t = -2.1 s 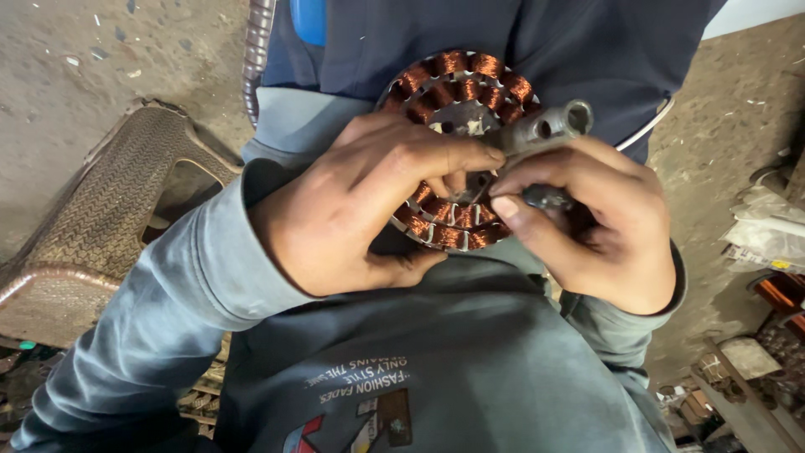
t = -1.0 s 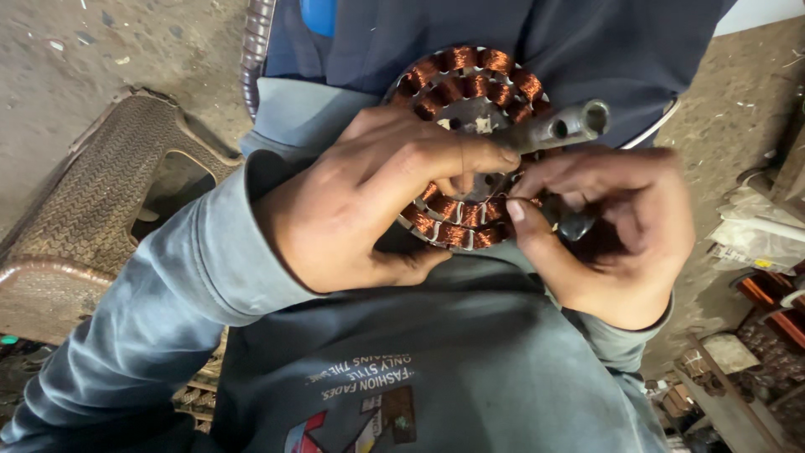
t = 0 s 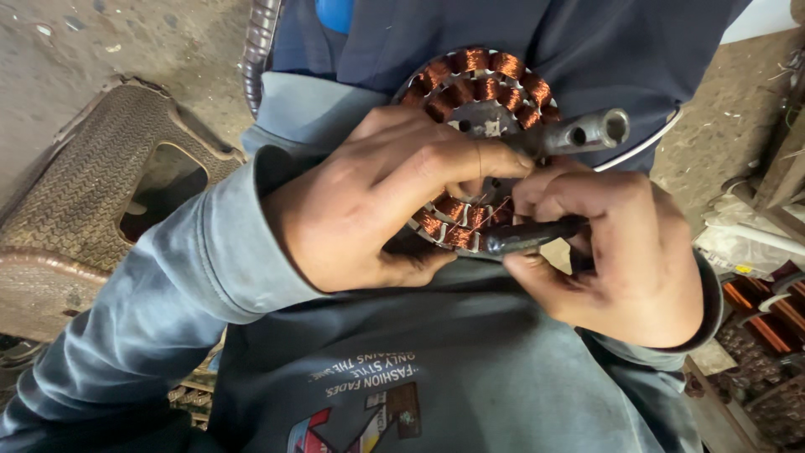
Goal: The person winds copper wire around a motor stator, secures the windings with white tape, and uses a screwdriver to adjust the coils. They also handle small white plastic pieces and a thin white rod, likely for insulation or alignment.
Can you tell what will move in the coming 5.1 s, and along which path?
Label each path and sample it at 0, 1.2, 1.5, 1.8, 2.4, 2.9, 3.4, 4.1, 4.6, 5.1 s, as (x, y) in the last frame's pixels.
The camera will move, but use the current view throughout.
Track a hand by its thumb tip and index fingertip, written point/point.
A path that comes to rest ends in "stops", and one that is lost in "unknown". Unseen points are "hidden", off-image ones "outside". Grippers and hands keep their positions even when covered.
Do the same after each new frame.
copper-wound motor stator with shaft: (478, 151) (379, 219) (368, 223) (381, 240) (404, 79) (426, 73) (426, 78) (427, 71) (431, 77) (434, 75)
black-handled screwdriver: (533, 235) hidden hidden hidden (551, 181) (531, 156) (521, 150) (528, 162) (533, 161) (566, 150)
left hand: (449, 251)/(511, 158) (399, 251)/(416, 219) (391, 239)/(407, 214) (399, 262)/(405, 239) (423, 188)/(431, 117) (434, 184)/(455, 66) (437, 181)/(448, 60) (436, 188)/(448, 44) (437, 188)/(451, 51) (458, 157)/(477, 46)

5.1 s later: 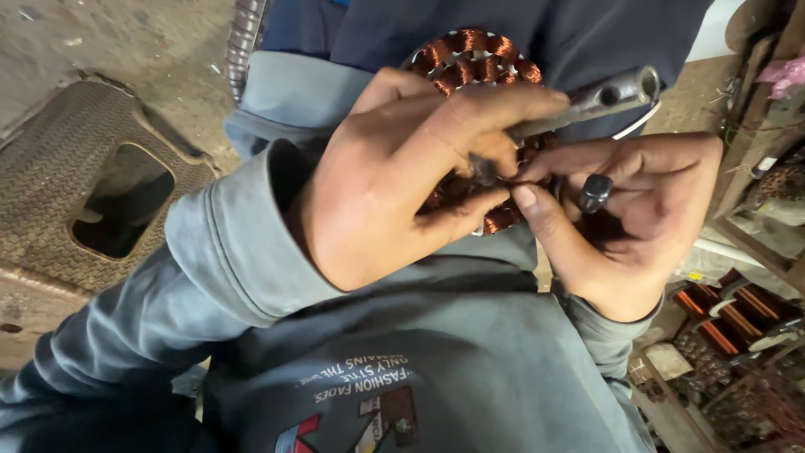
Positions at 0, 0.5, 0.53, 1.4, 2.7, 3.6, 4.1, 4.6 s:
copper-wound motor stator with shaft: (478, 128) (485, 131) (486, 132) (491, 122) (495, 120) (491, 123) (501, 124) (498, 129)
black-handled screwdriver: (595, 193) (603, 214) (597, 220) (549, 207) (547, 214) (557, 202) (544, 210) (523, 215)
left hand: (494, 204)/(534, 108) (477, 191)/(522, 113) (478, 190)/(522, 114) (474, 185)/(537, 100) (468, 188)/(534, 94) (482, 194)/(543, 113) (476, 202)/(532, 91) (455, 236)/(541, 135)
right hand: (531, 183)/(623, 175) (539, 189)/(631, 185) (539, 193)/(629, 191) (537, 223)/(605, 170) (531, 226)/(587, 181) (539, 210)/(603, 173) (536, 220)/(580, 196) (531, 210)/(580, 182)

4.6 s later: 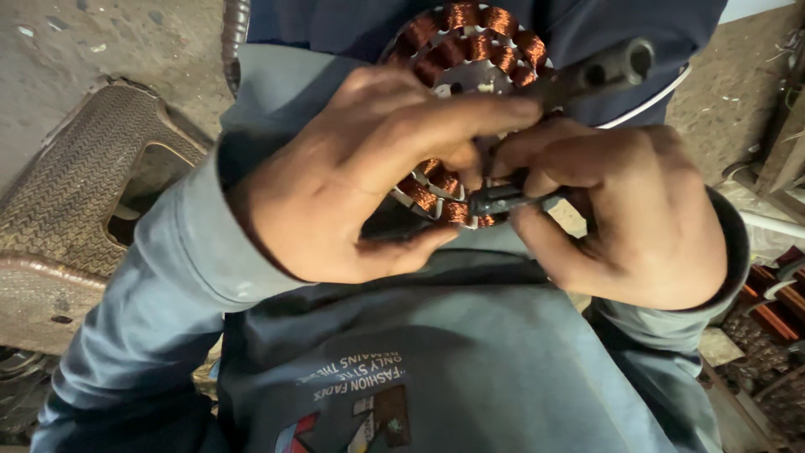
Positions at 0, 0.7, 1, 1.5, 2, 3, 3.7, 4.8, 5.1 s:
copper-wound motor stator with shaft: (468, 111) (488, 117) (484, 40) (479, 47) (474, 53) (495, 59) (483, 88) (483, 61) (484, 67)
black-handled screwdriver: (509, 199) hidden hidden hidden hidden hidden outside outside outside
left hand: (440, 224)/(503, 112) (474, 170)/(468, 22) (447, 3)/outside (475, 161)/(462, 114) (488, 121)/(490, 104) (444, 257)/(450, 226) (364, 218)/(368, 192) (443, 150)/(429, 136) (490, 205)/(514, 189)
right hand: (519, 194)/(564, 161) outside (531, 12)/outside unknown

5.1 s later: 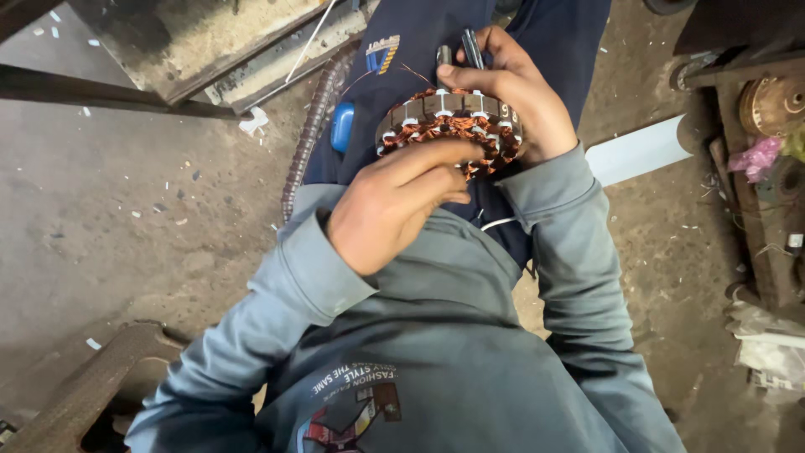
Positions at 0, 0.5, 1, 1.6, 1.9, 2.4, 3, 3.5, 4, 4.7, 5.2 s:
copper-wound motor stator with shaft: (450, 132) (451, 130) (459, 135) (461, 105) (442, 99) (442, 96) (434, 92) (416, 91) (420, 90) (431, 87) (424, 87)
black-handled screwdriver: (472, 50) (476, 44) (524, 37) (498, 176) (485, 157) (476, 149) (500, 132) (488, 131) (479, 125) (480, 124) (490, 134)
left hand: (447, 196)/(456, 180) (434, 184)/(434, 170) (444, 159)/(449, 116) (436, 115)/(439, 57) (423, 102)/(417, 41) (414, 106)/(411, 54) (404, 100)/(392, 47) (372, 124)/(390, 77) (338, 128)/(346, 84) (385, 130)/(393, 105) (397, 161)/(393, 138)
right hand: (446, 72)/(465, 55) (449, 72)/(470, 49) (479, 49)/(500, 58) (482, 114)/(497, 89) (473, 101)/(468, 73) (475, 81)/(458, 64) (456, 82)/(509, 35) (449, 83)/(467, 35) (450, 86)/(458, 32) (453, 86)/(462, 34) (448, 83)/(473, 35)

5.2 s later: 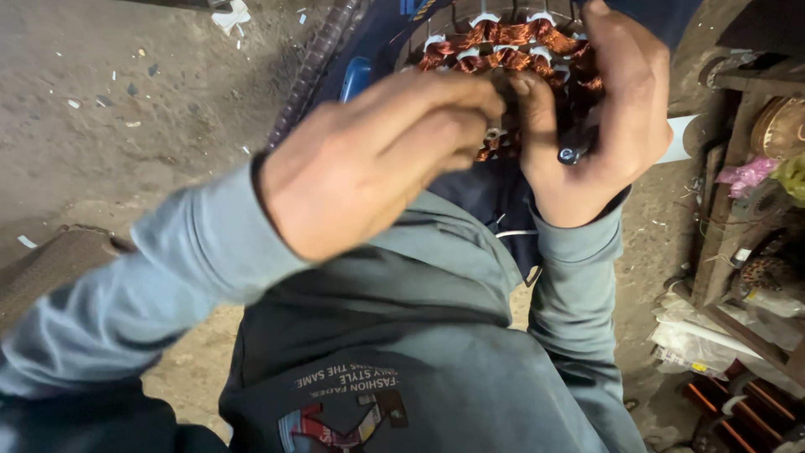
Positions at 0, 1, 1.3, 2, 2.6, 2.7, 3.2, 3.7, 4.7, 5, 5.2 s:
copper-wound motor stator with shaft: (501, 69) (515, 99) (525, 99) (537, 100) (547, 104) (550, 104) (556, 103) stops
black-handled screwdriver: (574, 151) (517, 249) (510, 250) (515, 241) (588, 237) (571, 231) (568, 216) (577, 205) (557, 236) stops
left hand: (456, 166)/(463, 138) (462, 119)/(498, 32) (460, 123)/(521, 43) (476, 129)/(528, 48) (486, 134)/(540, 53) (487, 134)/(542, 53) (481, 137)/(548, 59) stops
right hand: (529, 69)/(600, 14) (489, 144)/(501, 140) (490, 145)/(509, 144) (511, 157)/(530, 150) (551, 169)/(566, 181) (540, 163)/(557, 177) (526, 150)/(544, 166) (528, 146)/(548, 164) (539, 145)/(563, 152) (533, 150)/(567, 146) (537, 146)/(558, 154)

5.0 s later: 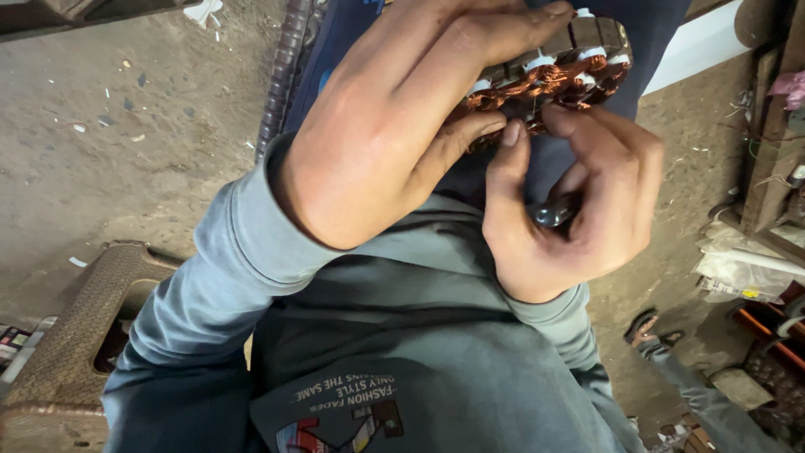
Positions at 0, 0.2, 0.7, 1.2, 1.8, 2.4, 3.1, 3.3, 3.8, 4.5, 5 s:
copper-wound motor stator with shaft: (538, 73) (534, 74) (532, 76) (541, 77) (540, 80) (537, 84) (536, 82) (537, 85) (487, 190) (477, 192) (488, 193)
black-handled screwdriver: (553, 213) (556, 217) (556, 215) (558, 209) (553, 214) (554, 218) (550, 205) (549, 197) (597, 260) (550, 298) (543, 302)
left hand: (456, 127)/(514, 33) (456, 127)/(512, 33) (455, 134)/(506, 42) (461, 131)/(513, 40) (462, 137)/(516, 47) (463, 136)/(516, 44) (459, 137)/(513, 49) (457, 138)/(516, 49) (457, 242)/(488, 207) (472, 210)/(459, 178) (502, 163)/(482, 142)
right hand: (520, 125)/(556, 116) (525, 119)/(549, 126) (522, 124)/(554, 122) (525, 117)/(557, 119) (524, 125)/(557, 124) (522, 127)/(555, 127) (522, 123)/(547, 126) (518, 120)/(549, 120) (525, 227)/(568, 181) (498, 257)/(536, 238) (497, 257)/(521, 244)

